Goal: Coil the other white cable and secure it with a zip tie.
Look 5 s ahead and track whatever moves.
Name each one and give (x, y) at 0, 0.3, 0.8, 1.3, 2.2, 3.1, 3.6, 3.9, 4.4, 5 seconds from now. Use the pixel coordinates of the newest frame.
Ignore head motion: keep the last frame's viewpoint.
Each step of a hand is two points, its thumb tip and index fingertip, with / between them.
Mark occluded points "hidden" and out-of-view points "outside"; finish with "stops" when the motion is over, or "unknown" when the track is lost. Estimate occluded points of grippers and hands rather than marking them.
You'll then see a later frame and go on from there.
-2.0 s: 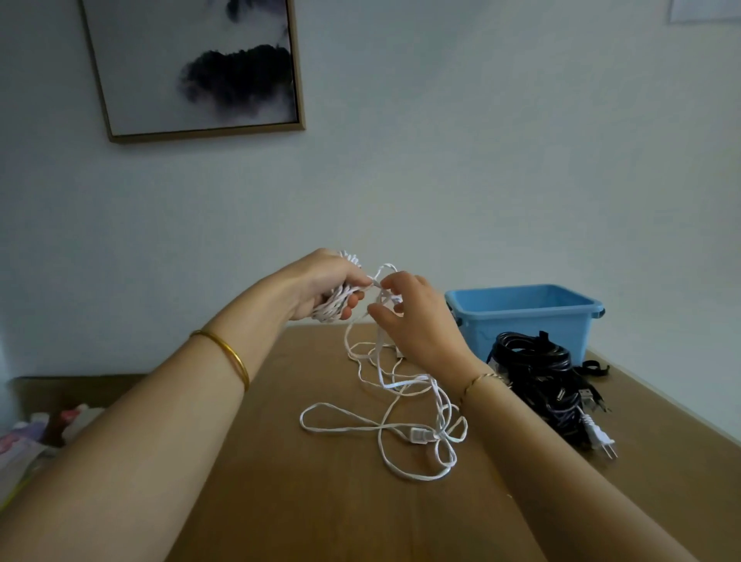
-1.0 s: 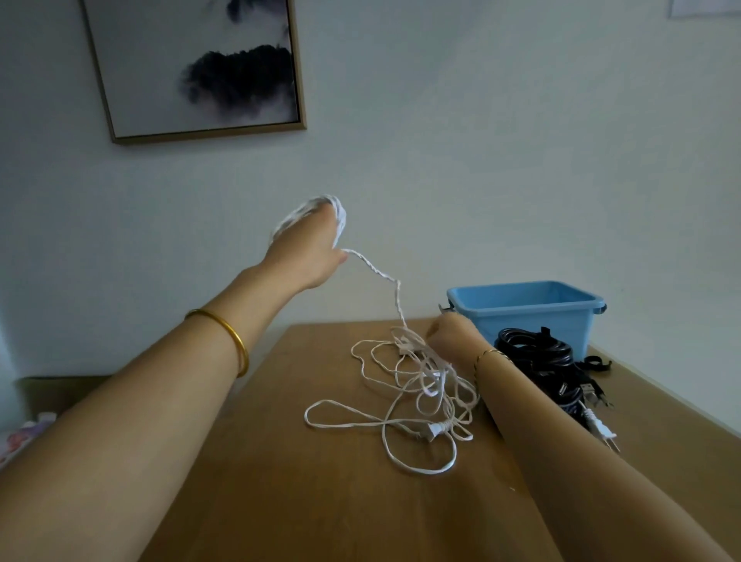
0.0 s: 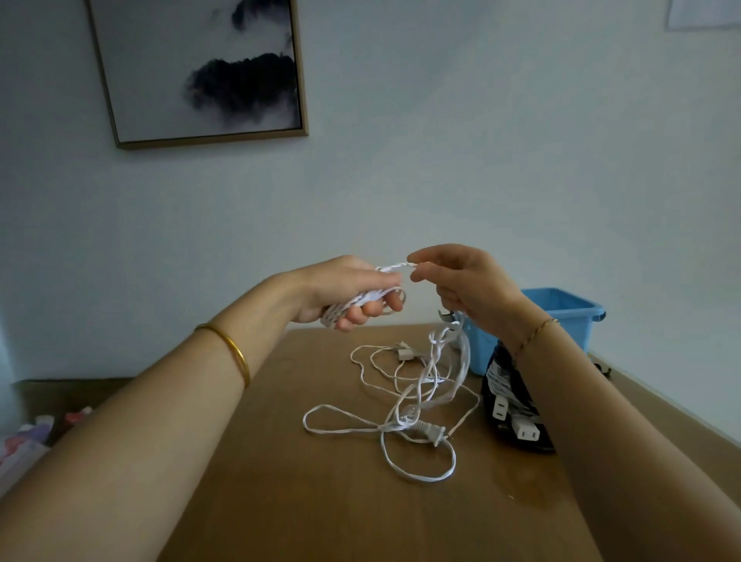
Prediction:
long white power cable with plug: (368, 297) (374, 277) (370, 251) (368, 239) (373, 285) (328, 215) (357, 239) (361, 247) (352, 259) (265, 234)
left hand: (402, 274)/(399, 305) (388, 241)/(401, 273) (378, 202)/(399, 219) (355, 194)/(368, 206) (373, 316)/(361, 302) (326, 237)/(320, 223) (345, 260)/(348, 256) (351, 273)/(351, 268) (365, 278)/(354, 265) (290, 256)/(272, 260)
right hand: (417, 268)/(410, 267) (408, 285)/(399, 302) (384, 294)/(392, 301) (404, 294)/(387, 306) (421, 318)/(430, 304) (397, 377)/(398, 381) (387, 248)/(396, 287) (392, 266)/(386, 302) (382, 292)/(401, 299) (445, 320)/(443, 337)

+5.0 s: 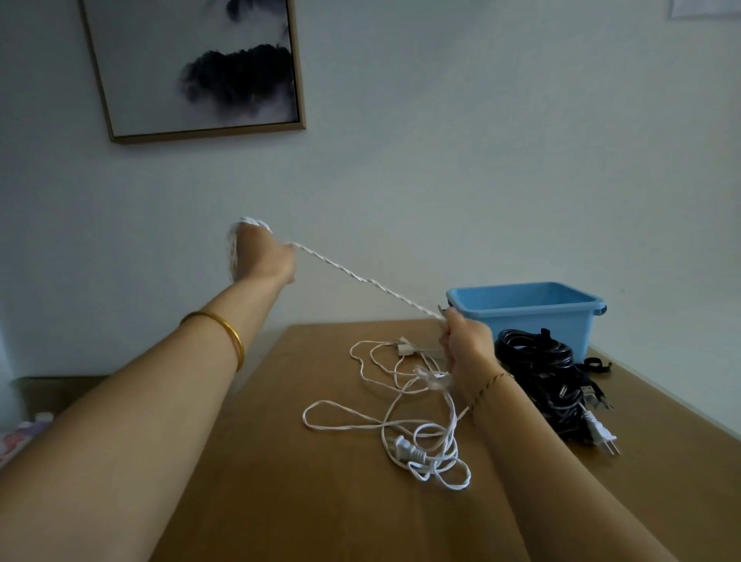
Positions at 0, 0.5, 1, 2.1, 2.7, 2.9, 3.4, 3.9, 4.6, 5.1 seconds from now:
long white power cable with plug: (262, 228) (344, 234) (354, 269) (353, 286) (337, 243) (335, 264) (378, 291) (352, 240) (347, 257) (373, 255)
left hand: (288, 251)/(270, 255) (349, 254)/(339, 251) (374, 294)/(355, 287) (368, 239)/(387, 288) (317, 198)/(336, 211) (324, 221)/(331, 239) (403, 309)/(384, 308) (375, 217)/(375, 225) (373, 230)/(373, 248) (395, 217)/(386, 235)
right hand: (445, 315)/(443, 332) (413, 301)/(406, 311) (396, 271)/(389, 282) (411, 288)/(401, 298) (383, 354)/(382, 355) (368, 351)/(372, 356) (395, 286)/(402, 283) (411, 266)/(398, 274) (404, 255)/(404, 258) (420, 242)/(422, 266)

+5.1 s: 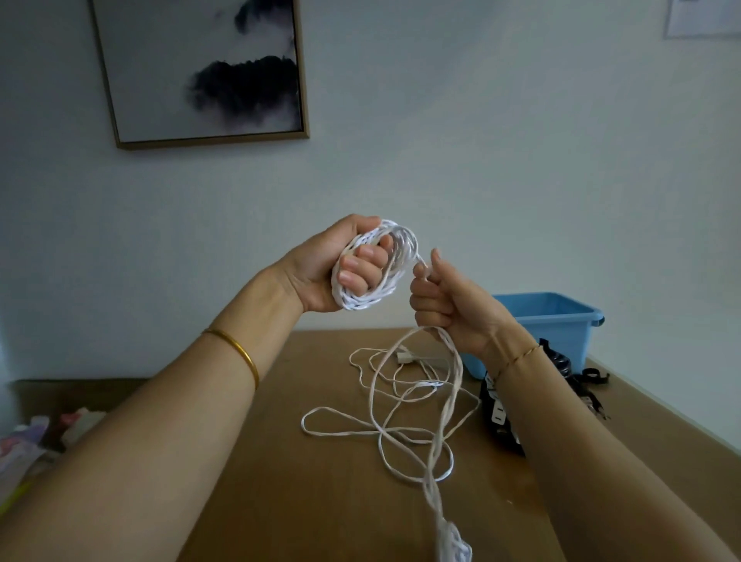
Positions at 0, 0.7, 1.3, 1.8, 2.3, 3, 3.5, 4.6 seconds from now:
long white power cable with plug: (375, 264) (364, 251) (350, 244) (352, 270) (335, 273) (362, 291) (367, 299) (377, 285)
left hand: (398, 227)/(388, 245) (359, 201)/(375, 209) (365, 238)/(362, 242) (363, 269)/(361, 268) (345, 242)/(337, 243) (374, 260)/(368, 262) (381, 273)/(374, 273) (371, 328)/(362, 311)
right hand: (422, 252)/(423, 276) (385, 309)/(390, 315) (423, 330)/(387, 326) (426, 326)/(405, 323) (399, 336)/(397, 345) (439, 326)/(433, 338) (444, 332)/(442, 345) (442, 296)/(420, 312)

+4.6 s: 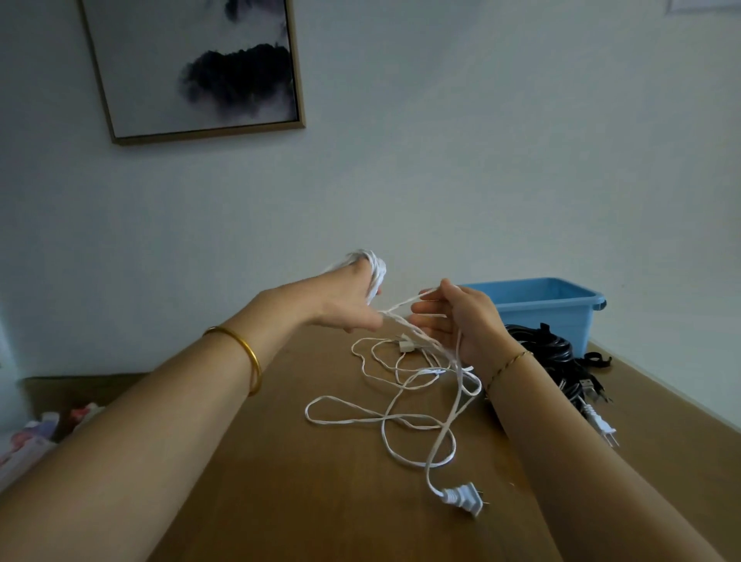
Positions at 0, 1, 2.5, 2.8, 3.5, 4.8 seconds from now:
long white power cable with plug: (375, 273) (386, 177) hidden outside (269, 51) (284, 131)
left hand: (370, 316)/(360, 299) (359, 203)/(371, 200) unknown
right hand: (441, 282)/(419, 299) (389, 231)/(385, 225) unknown

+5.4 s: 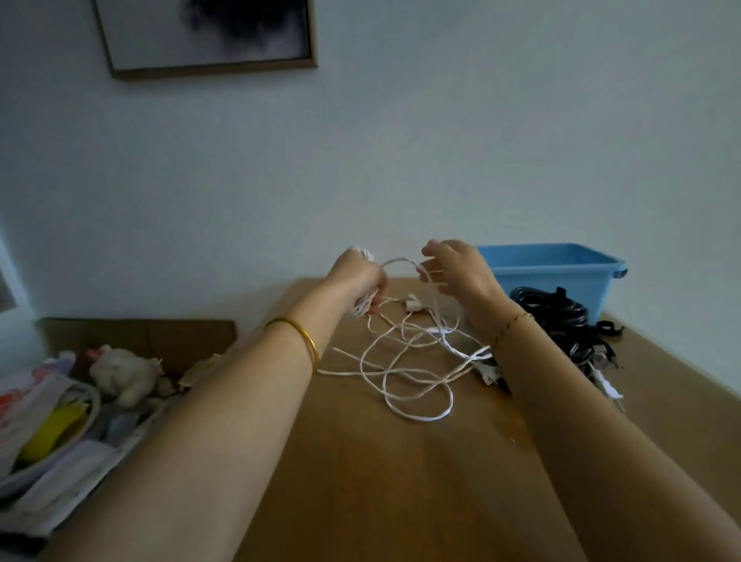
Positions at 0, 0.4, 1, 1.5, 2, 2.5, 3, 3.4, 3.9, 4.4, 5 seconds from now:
long white power cable with plug: (368, 284) (392, 304) (390, 291) (338, 269) (344, 259) (382, 292) (374, 304) (374, 305) (367, 309) (374, 313) (332, 273)
left hand: (377, 286)/(379, 281) (417, 310)/(409, 309) (392, 252)/(401, 278) (325, 236)/(340, 239) (354, 258)/(351, 266) (405, 316)/(388, 302) (402, 285)/(397, 302) (403, 281)/(394, 301) (390, 309)/(381, 318) (404, 309)/(394, 319) (313, 234)/(333, 237)
right hand: (428, 248)/(421, 258) (407, 265)/(407, 279) (418, 270)/(412, 283) (384, 327)/(371, 325) (390, 308)/(381, 314) (435, 258)/(427, 269) (418, 295)/(403, 281) (390, 296)/(398, 279) (425, 278)/(408, 274) (435, 293)/(434, 291) (393, 314)/(380, 313)

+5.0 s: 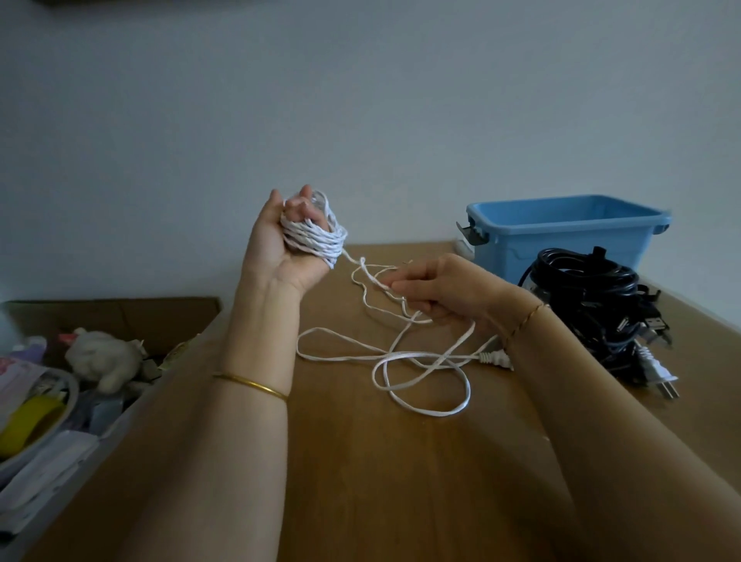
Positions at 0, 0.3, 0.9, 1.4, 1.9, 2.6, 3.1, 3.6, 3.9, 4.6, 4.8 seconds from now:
long white power cable with plug: (315, 235) (321, 241) (380, 271) (335, 229) (379, 271) (413, 264) (533, 304) (569, 322) (608, 297) (659, 222) (632, 223)
left hand: (288, 185)/(314, 187) (286, 193)/(313, 206) (419, 246)/(421, 265) (315, 177)/(340, 186) (398, 219)/(398, 259) (435, 232)/(418, 234) (535, 292)/(549, 291) (569, 312)/(565, 289) (633, 278)/(634, 257) (664, 165)/(657, 178) (633, 170)/(625, 183)
right hand: (394, 284)/(378, 284) (381, 295)/(370, 304) (413, 221)/(412, 223) (381, 292)/(378, 305) (401, 242)/(401, 242) (421, 226)/(407, 250) (553, 289)/(546, 298) (582, 293)/(601, 298) (627, 269)/(639, 269) (739, 196)/(682, 225) (641, 297)/(623, 291)

